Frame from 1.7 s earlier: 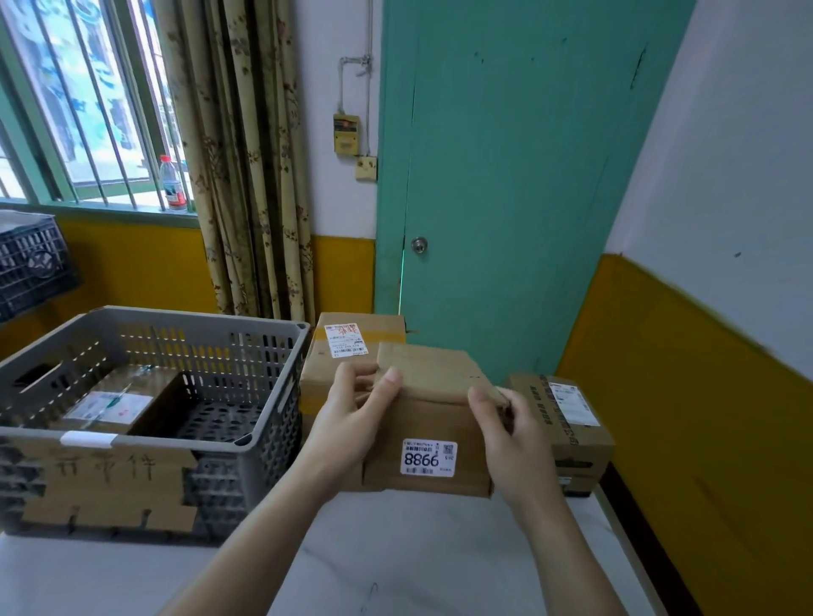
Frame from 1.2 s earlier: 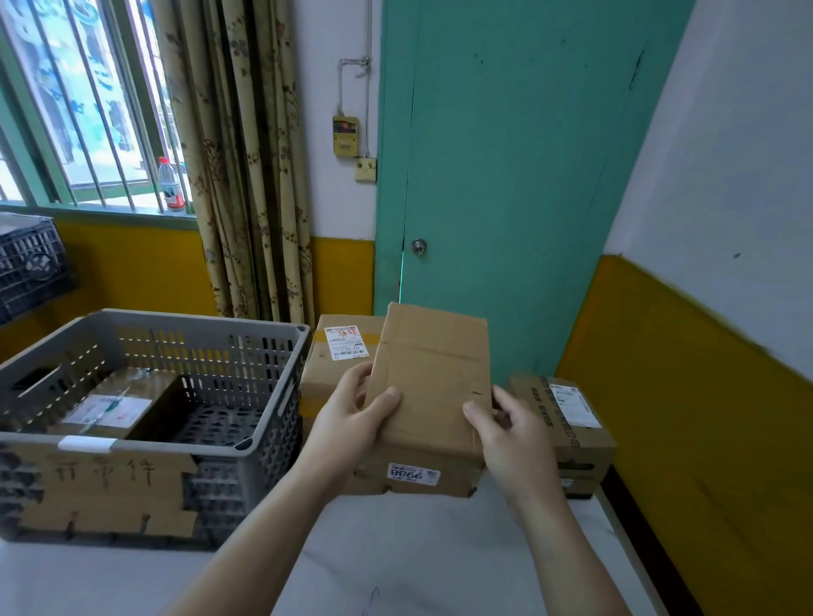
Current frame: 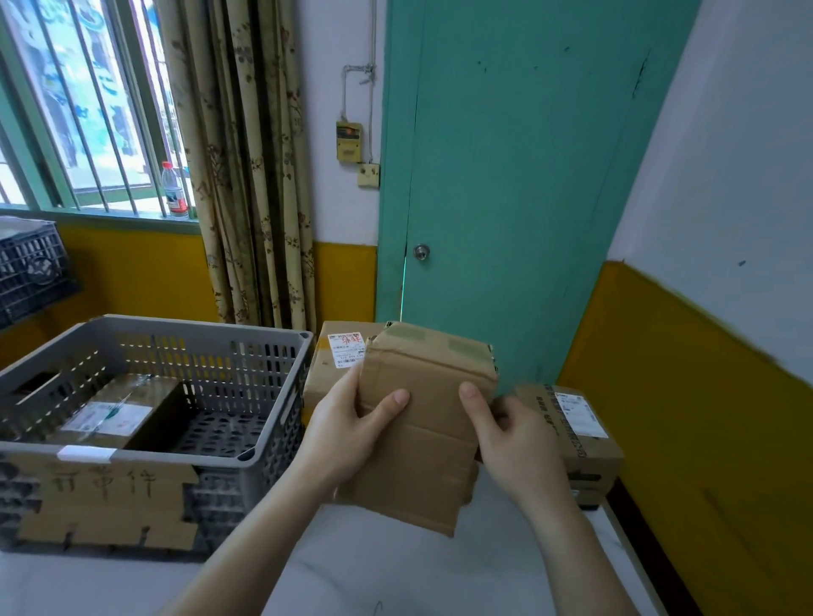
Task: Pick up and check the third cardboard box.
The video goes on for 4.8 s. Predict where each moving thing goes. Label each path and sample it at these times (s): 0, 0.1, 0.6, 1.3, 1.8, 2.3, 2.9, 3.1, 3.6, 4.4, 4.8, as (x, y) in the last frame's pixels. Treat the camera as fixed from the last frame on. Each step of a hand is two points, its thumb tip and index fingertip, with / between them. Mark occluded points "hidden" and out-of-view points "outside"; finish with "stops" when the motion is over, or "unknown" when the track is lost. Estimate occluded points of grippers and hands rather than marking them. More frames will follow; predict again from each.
brown cardboard box with clear tape: (423, 425) (425, 423) (432, 415) (438, 409) (437, 428) (433, 412) (427, 389) (427, 406) (440, 414) (440, 421) (445, 406)
left hand: (405, 390)/(388, 363) (402, 389)/(396, 369) (399, 367)/(385, 379) (393, 359)/(381, 356) (401, 381)/(396, 366) (396, 403)/(382, 375) (386, 384)/(374, 362) (382, 394)/(366, 359) (426, 387)/(398, 396) (417, 376)/(399, 409) (423, 398)/(410, 400)
right hand: (470, 384)/(479, 428) (473, 387)/(485, 431) (473, 388)/(459, 401) (479, 377)/(481, 411) (484, 379)/(487, 420) (476, 406)/(473, 412) (488, 384)/(461, 397) (485, 383)/(477, 390) (472, 399)/(482, 391) (485, 378)/(470, 405) (470, 401)/(459, 393)

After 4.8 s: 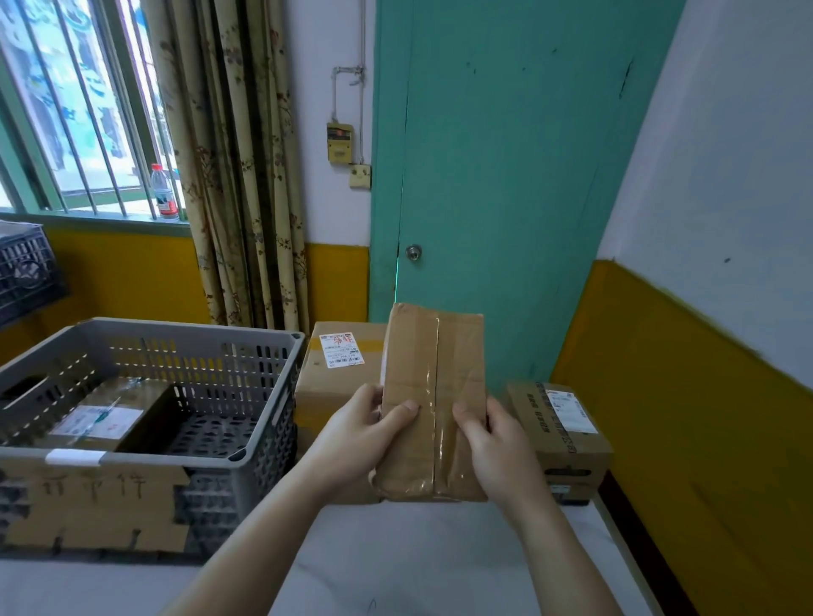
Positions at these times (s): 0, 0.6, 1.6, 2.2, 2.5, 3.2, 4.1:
brown cardboard box with clear tape: (433, 403) (414, 387) (426, 395) (419, 427) (415, 443) (431, 410) (417, 395)
left hand: (411, 396)/(399, 398) (401, 401)/(392, 382) (384, 379)/(381, 357) (384, 373)/(368, 395) (386, 374)/(366, 404) (406, 397)/(379, 388) (399, 408)/(379, 377)
right hand: (458, 397)/(447, 390) (434, 418)/(431, 384) (458, 404)/(472, 394) (475, 390)/(477, 427) (473, 388)/(496, 436) (462, 402)/(472, 400) (455, 417)/(457, 376)

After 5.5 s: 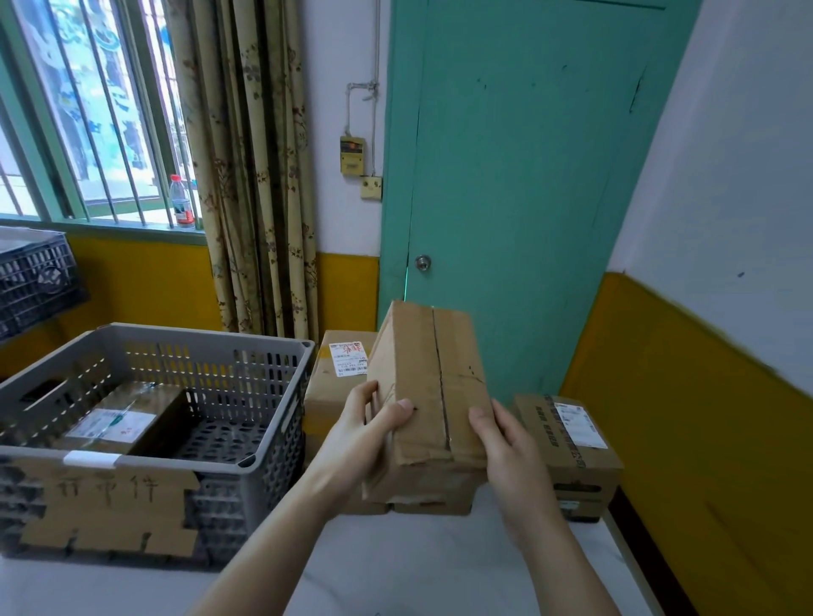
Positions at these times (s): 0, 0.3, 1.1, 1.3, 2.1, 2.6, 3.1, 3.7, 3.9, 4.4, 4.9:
brown cardboard box with clear tape: (426, 401) (427, 404) (426, 430) (424, 435) (428, 404) (425, 394) (429, 397) (424, 394) (428, 398) (436, 408) (465, 426)
left hand: (406, 400)/(381, 375) (399, 400)/(386, 374) (404, 378)/(394, 374) (402, 382)/(403, 384) (410, 406)/(390, 361) (401, 416)/(393, 358) (393, 412)/(391, 361) (398, 418)/(384, 362) (389, 415)/(376, 359) (421, 413)/(386, 370) (443, 428)/(416, 394)
right hand: (468, 404)/(457, 390) (463, 413)/(450, 398) (466, 385)/(454, 435) (461, 391)/(456, 445) (457, 395)/(445, 391) (482, 392)/(452, 399) (489, 395)/(457, 393) (480, 396)/(456, 382) (469, 396)/(468, 375) (484, 420)/(499, 393) (522, 422)/(499, 425)

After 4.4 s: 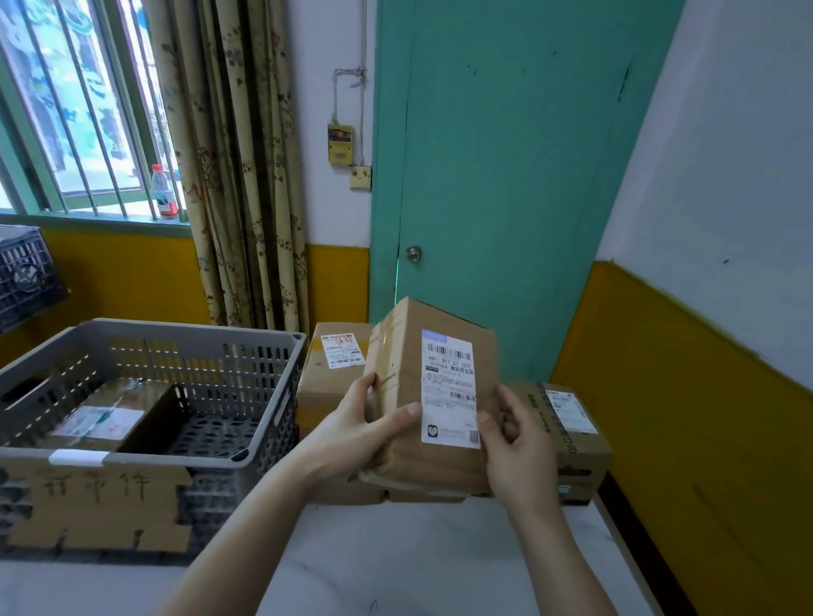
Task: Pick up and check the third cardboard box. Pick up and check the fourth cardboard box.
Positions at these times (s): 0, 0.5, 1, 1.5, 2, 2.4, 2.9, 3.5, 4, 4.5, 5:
brown cardboard box with clear tape: (432, 398) (461, 415) (563, 459) (618, 509) (603, 532) (596, 537) (597, 539) (589, 533) stops
small narrow box with yellow tape: hidden hidden (436, 404) (436, 404) (436, 404) (436, 404) (436, 404) (436, 404) (437, 399) (450, 404) (482, 389)
left hand: (417, 403)/(380, 360) (439, 418)/(411, 384) (530, 451)/(509, 441) (569, 504)/(575, 517) (560, 526)/(567, 529) (559, 536)/(567, 539) (558, 529)/(537, 521) (465, 430)/(443, 421) (442, 411)/(425, 394) (441, 406)/(433, 402) (480, 387)/(463, 384)
right hand: (479, 409)/(494, 382) (517, 410)/(494, 414) (622, 460)/(599, 466) (650, 505)/(644, 513) (632, 530)/(617, 529) (633, 542)/(613, 537) (631, 534)/(632, 524) (539, 438)/(537, 430) (460, 410)/(462, 408) (460, 409)/(464, 414) (500, 412)/(508, 402)

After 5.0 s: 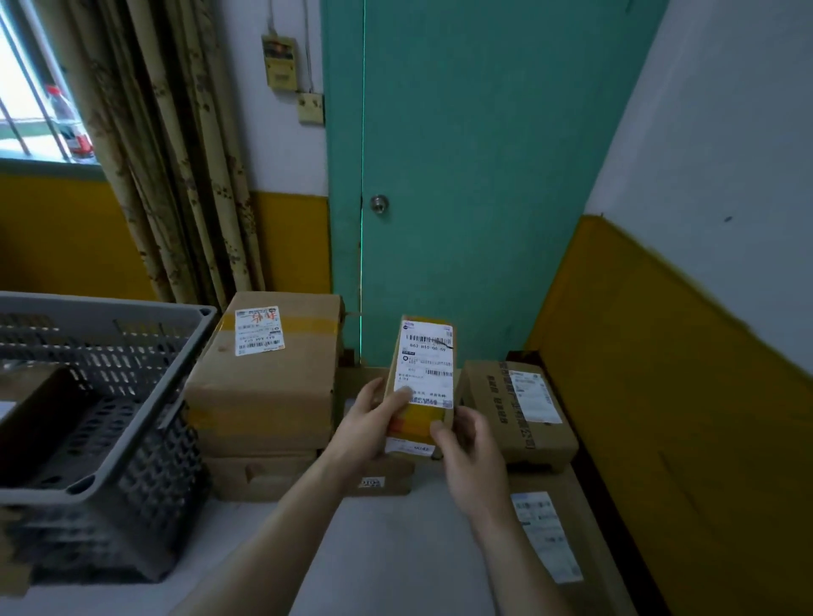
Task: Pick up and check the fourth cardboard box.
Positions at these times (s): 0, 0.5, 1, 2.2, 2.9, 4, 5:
small narrow box with yellow tape: (420, 384) (440, 422) (416, 429) (337, 441) (328, 438) (309, 444) (301, 441)
left hand: (410, 388)/(395, 379) (442, 454)/(413, 414) (413, 427)/(382, 397) (300, 438)/(289, 401) (260, 410)/(274, 388) (248, 456)/(248, 389) (223, 477)/(246, 410)
right hand: (433, 420)/(445, 406) (471, 392)/(458, 388) (441, 400)/(425, 411) (339, 411)/(320, 424) (331, 417)/(352, 404) (280, 458)/(286, 449) (272, 449)/(347, 412)

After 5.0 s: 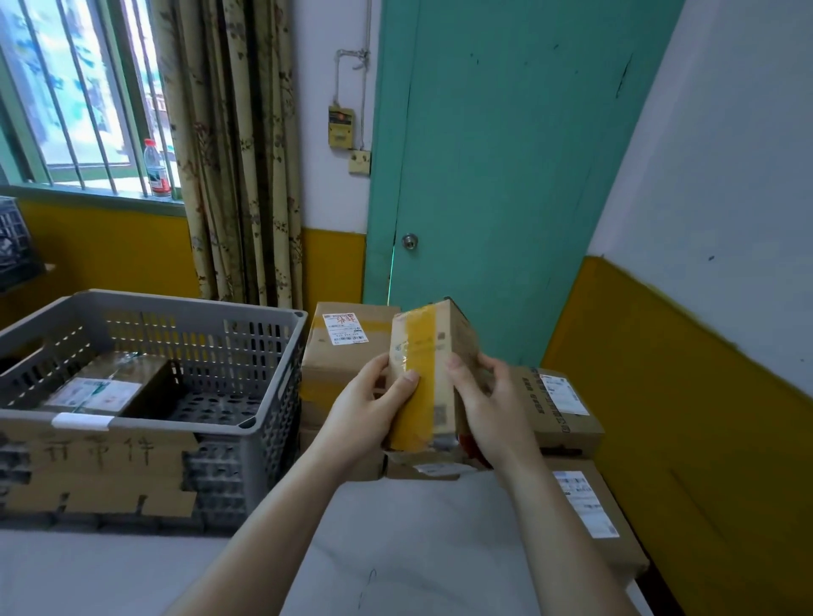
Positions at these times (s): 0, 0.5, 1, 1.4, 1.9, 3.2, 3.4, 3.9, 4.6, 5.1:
small narrow box with yellow tape: (431, 378) (422, 386) (425, 404) (425, 384) (427, 380) (428, 405) (420, 387) (416, 370) (413, 372) (413, 378)
left hand: (416, 373)/(404, 349) (412, 354)/(401, 352) (412, 346)/(401, 360) (422, 371)/(404, 357) (409, 366)/(400, 351) (410, 361)/(407, 347) (397, 349)/(395, 343) (409, 368)/(395, 348) (400, 361)/(399, 351) (402, 372)/(401, 364)
right hand: (448, 356)/(468, 354) (444, 352)/(452, 366) (448, 343)/(449, 372) (442, 357)/(436, 356) (444, 362)/(435, 357) (454, 341)/(436, 359) (435, 361)/(424, 361) (426, 380)/(417, 364) (423, 389)/(439, 340) (429, 378)/(446, 333)

